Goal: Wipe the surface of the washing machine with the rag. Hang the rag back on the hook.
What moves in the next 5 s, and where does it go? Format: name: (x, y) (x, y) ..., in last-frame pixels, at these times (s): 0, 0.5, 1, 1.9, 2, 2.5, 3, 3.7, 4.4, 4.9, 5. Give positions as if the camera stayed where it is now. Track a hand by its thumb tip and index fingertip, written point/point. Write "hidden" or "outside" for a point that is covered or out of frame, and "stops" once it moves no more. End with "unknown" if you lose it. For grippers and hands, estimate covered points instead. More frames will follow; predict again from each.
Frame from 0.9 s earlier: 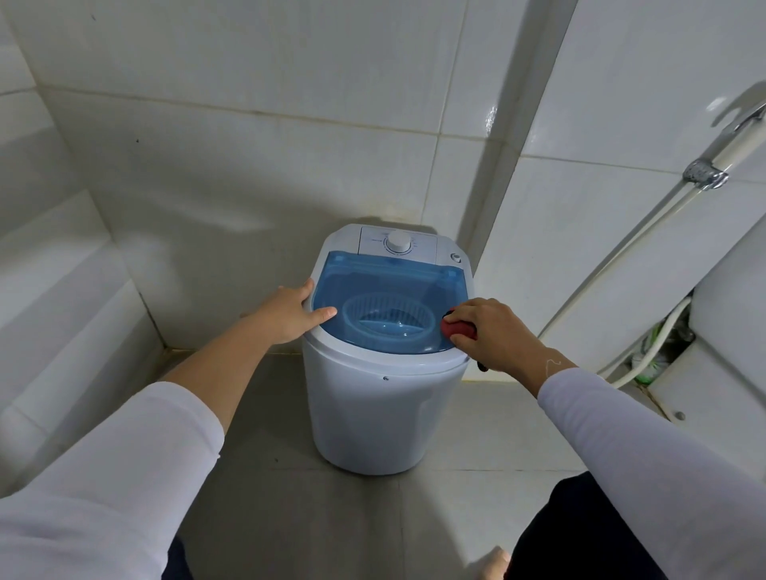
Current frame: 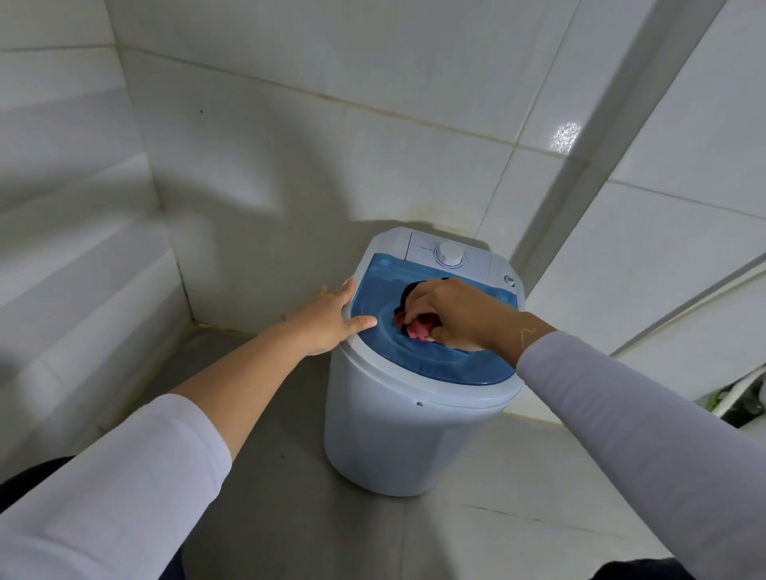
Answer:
red rag with black trim: (419, 323) (424, 323) (447, 337) (491, 319) (474, 320) (466, 326) (455, 323) (392, 250) (295, 156) outside outside
left hand: (374, 317)/(351, 273) (372, 317)/(349, 274) (373, 317)/(349, 275) (373, 315)/(350, 275) (372, 315)/(352, 276) (443, 348)/(442, 322) (447, 358)/(434, 350) (381, 173)/(381, 173) (262, 99)/(264, 109) outside outside
right hand: (427, 325)/(400, 317) (421, 341)/(404, 327) (445, 336)/(433, 331) (489, 293)/(472, 294) (474, 292)/(460, 291) (503, 322)/(491, 321) (462, 338)/(445, 332) (426, 177)/(430, 182) (289, 102)/(291, 114) outside outside

